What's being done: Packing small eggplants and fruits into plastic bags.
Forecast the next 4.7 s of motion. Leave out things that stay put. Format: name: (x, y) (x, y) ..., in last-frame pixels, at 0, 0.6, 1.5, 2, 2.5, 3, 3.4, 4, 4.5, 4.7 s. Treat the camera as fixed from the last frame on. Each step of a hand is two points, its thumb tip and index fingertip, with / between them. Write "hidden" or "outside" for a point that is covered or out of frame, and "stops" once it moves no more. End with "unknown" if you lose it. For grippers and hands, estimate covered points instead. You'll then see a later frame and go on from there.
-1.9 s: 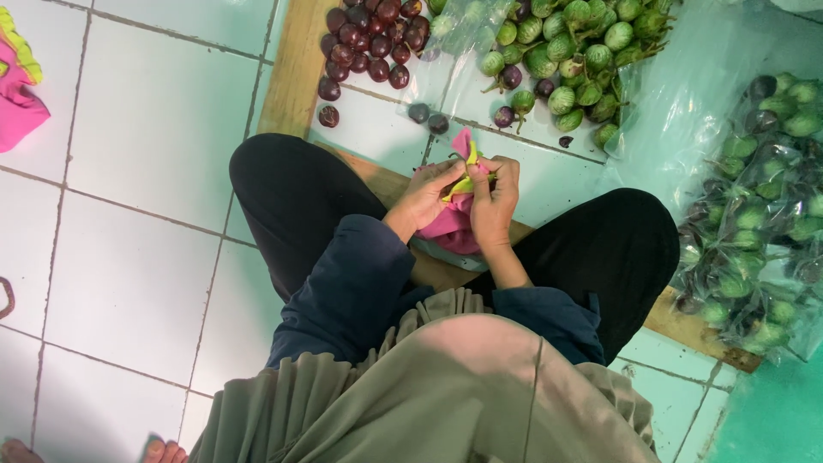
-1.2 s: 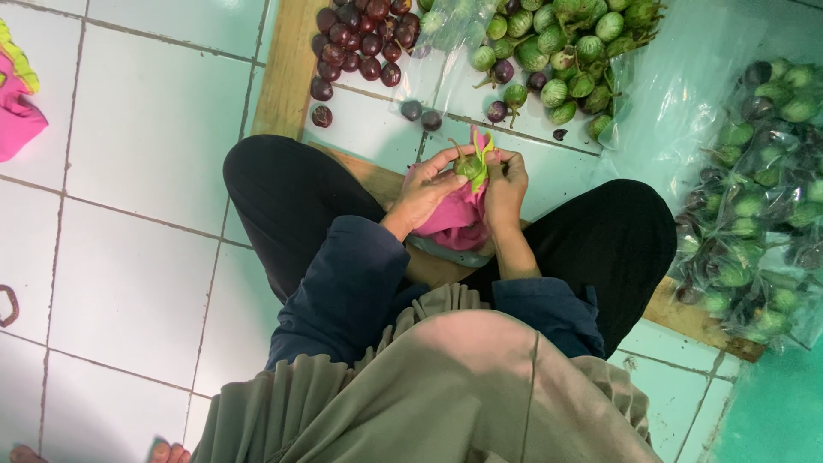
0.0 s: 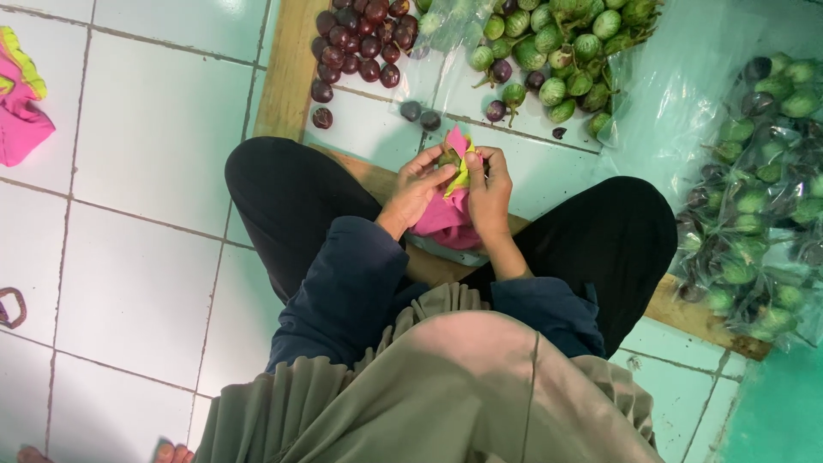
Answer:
pink cloth with yellow trim: (449, 210) (447, 208) (454, 207) (454, 209) (452, 208) (452, 209) (451, 209) (456, 212) (461, 203) (470, 193)
small green eggplant: (449, 161) (445, 156) (453, 157) (450, 154) (449, 153) (452, 154) (456, 168) (460, 173) (463, 163) (470, 154)
left hand: (451, 166)/(449, 143) (456, 165)/(453, 142) (447, 156)/(453, 141) (442, 151)/(451, 139) (438, 150)/(447, 141) (443, 150)/(446, 138) (456, 163)/(459, 158) (465, 174)/(464, 161) (468, 160)/(468, 150) (473, 151)/(475, 141)
right hand: (471, 151)/(471, 153) (465, 152)/(468, 149) (484, 141)/(482, 143) (482, 145)/(479, 151) (472, 149)/(472, 156) (475, 150)/(469, 158) (469, 151)/(468, 158) (476, 149)/(477, 163) (497, 147)/(512, 160) (521, 127)/(527, 119)

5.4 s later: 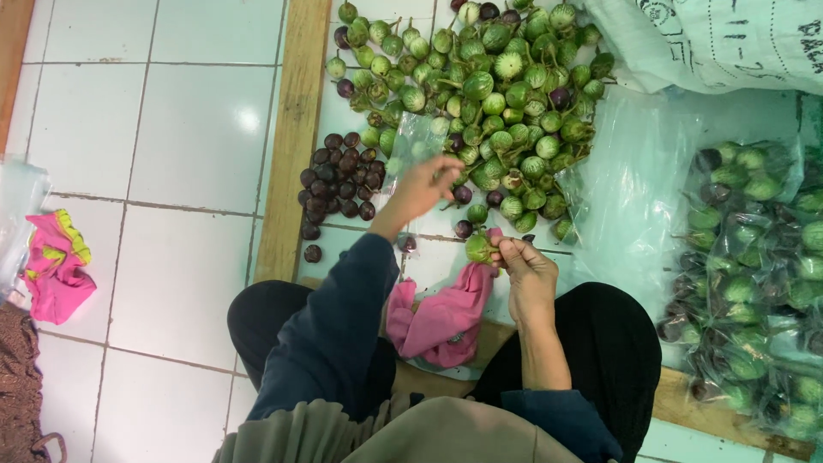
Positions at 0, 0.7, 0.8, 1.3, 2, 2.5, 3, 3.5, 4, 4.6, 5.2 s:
pink cloth with yellow trim: (444, 314) (450, 313) (448, 312) (445, 321) (410, 366) (410, 366) (410, 366) (435, 326) (453, 338) (437, 320) (413, 335)
small green eggplant: (478, 248) (468, 254) (468, 253) (470, 250) (466, 269) (406, 246) (398, 243) (391, 240) stops
small pale green eggplant: (512, 207) (512, 207) (512, 207) (512, 207) (512, 207) (512, 207) (512, 207) (512, 207) (482, 220) (443, 237) (425, 261)
clear plastic bag with dark fruits: (417, 154) (411, 180) (411, 181) (408, 192) (401, 255) (399, 265) (395, 241) (377, 203) stops
left hand: (457, 173)/(461, 167) (409, 129)/(417, 113) (410, 125)/(416, 108) (405, 157)/(403, 154) (387, 278)/(379, 277) (381, 283)/(376, 288) (377, 274)/(371, 273) (418, 220)/(420, 210) (502, 212)/(512, 198) (458, 249)/(447, 225) (417, 284)/(420, 283)
right hand: (504, 242)/(497, 241) (489, 247)/(482, 247) (491, 245)/(483, 246) (489, 245)/(484, 244) (488, 287)/(483, 283) (381, 266)/(378, 259) (397, 281)/(388, 274) (461, 296)/(472, 270) (455, 282)/(470, 264) (469, 290)/(470, 277) (416, 315)/(406, 297)

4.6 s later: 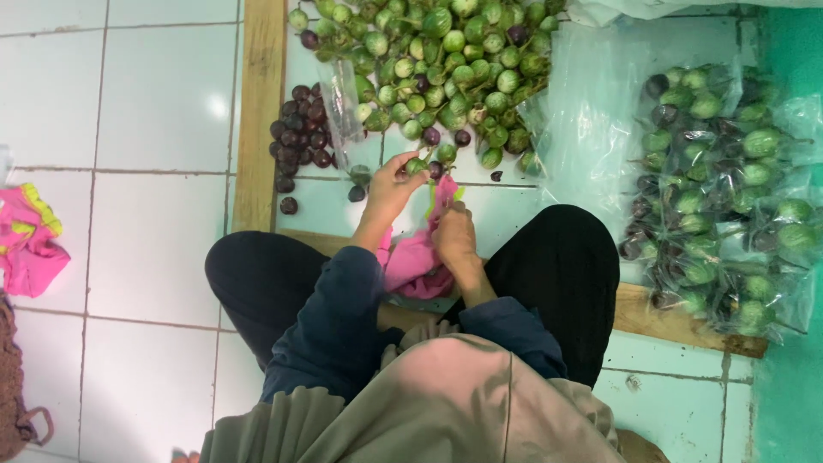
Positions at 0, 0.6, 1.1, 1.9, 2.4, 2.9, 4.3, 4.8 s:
pink cloth with yellow trim: (415, 257) (390, 256) (406, 250) (405, 267) (412, 253) (406, 261) (404, 271) (407, 264)
small pale green eggplant: (414, 166) (397, 188) (383, 207) (397, 232) (391, 227) (396, 224) (394, 230) (399, 221)
left hand: (429, 175)/(418, 156) (393, 217)/(395, 217) (371, 203)/(377, 206) (412, 236)/(397, 203) (403, 234)/(383, 200) (411, 236)/(390, 200) (406, 235)/(394, 197) (411, 233)/(391, 208)
right hand: (445, 226)/(445, 215) (392, 240)/(381, 221) (425, 205)/(425, 202) (402, 222)/(409, 215) (439, 194)/(431, 189) (419, 208)/(419, 209) (394, 233)/(400, 209) (403, 215)/(415, 211)

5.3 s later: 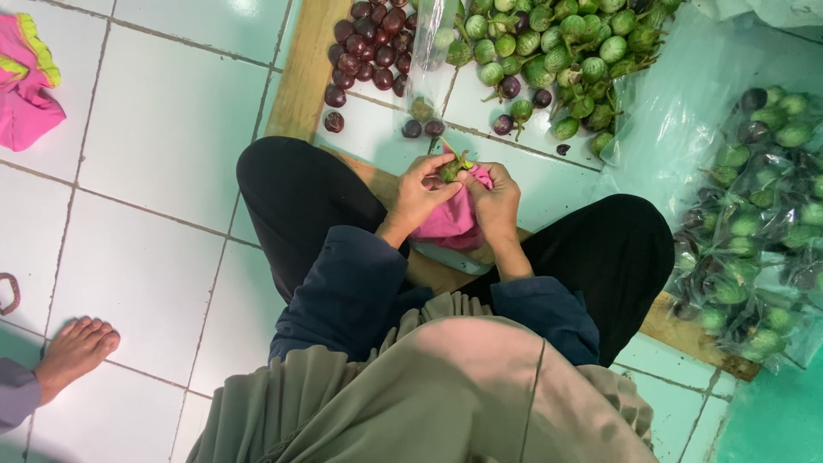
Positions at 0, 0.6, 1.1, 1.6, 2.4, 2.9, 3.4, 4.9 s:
small pale green eggplant: (449, 171) (450, 182) (436, 169) (452, 172) (457, 178) (451, 170) (449, 170) (488, 168)
left hand: (460, 186)/(451, 155) (453, 175)/(456, 165) (439, 164)/(435, 156) (459, 173)/(457, 159) (466, 197)/(463, 161) (460, 187)/(458, 153) (461, 187)/(451, 152) (482, 189)/(503, 147)
right hand: (459, 173)/(468, 170) (464, 177)/(470, 175) (497, 159)/(500, 147) (467, 169)/(468, 161) (472, 166)/(470, 159) (468, 172)/(466, 152) (497, 161)/(493, 155) (507, 153)/(493, 152)

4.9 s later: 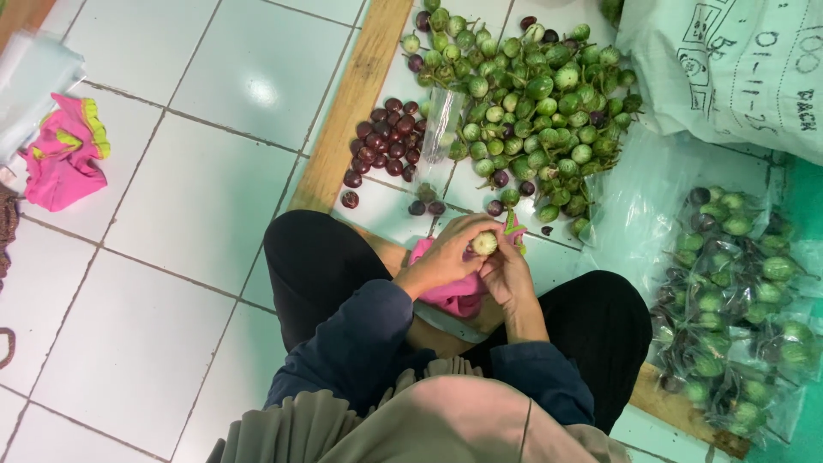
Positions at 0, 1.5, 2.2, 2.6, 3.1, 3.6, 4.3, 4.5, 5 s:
small green eggplant: (426, 192) hidden hidden hidden hidden hidden hidden (456, 268) (457, 296)
small pale green eggplant: (485, 243) (445, 179) (425, 183) (423, 194) (428, 202) (416, 206) (448, 241) (457, 251) (483, 279)
clear plastic bag with dark fruits: (437, 149) (421, 191) (419, 217) (413, 223) (418, 226) (414, 230) (479, 212) (504, 240) (523, 234)
left hand: (480, 261)/(498, 226) (424, 207)/(427, 207) (424, 204)/(421, 208) (416, 205)/(417, 213) (417, 223)/(419, 227) (412, 225)/(409, 230) (479, 224)/(479, 227) (535, 242)/(540, 250) (472, 320)/(473, 254)
right hand: (500, 231)/(488, 230) (452, 182)/(450, 155) (422, 186)/(415, 171) (437, 188)/(422, 179) (435, 183)/(429, 172) (416, 195)/(407, 165) (452, 258)/(480, 200) (474, 238)/(492, 247) (500, 259)/(493, 243)

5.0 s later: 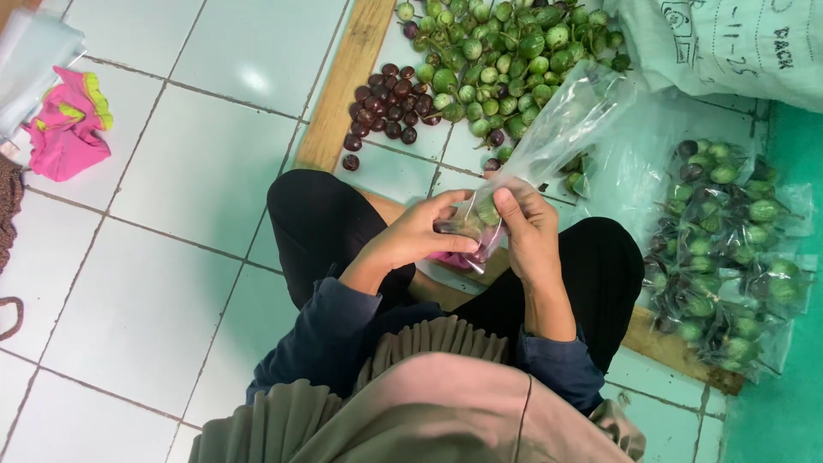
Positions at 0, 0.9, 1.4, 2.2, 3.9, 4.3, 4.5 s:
small green eggplant: (463, 231) (439, 268) (422, 266) (425, 282) hidden (476, 47) (481, 52)
small pale green eggplant: (487, 212) (467, 256) (455, 255) (458, 281) hidden (514, 54) (515, 57)
clear plastic bag with dark fruits: (525, 170) (483, 211) (471, 206) (459, 228) (445, 49) outside outside
left hand: (479, 247)/(477, 192) (449, 261)/(447, 256) (447, 280)/(438, 249) (440, 265)/(442, 266) (478, 58)/(482, 14) outside outside
right hand: (503, 190)/(497, 178) (489, 214)/(468, 223) (469, 226)/(463, 222) (499, 224)/(482, 222) (543, 46)/(574, 43) outside outside

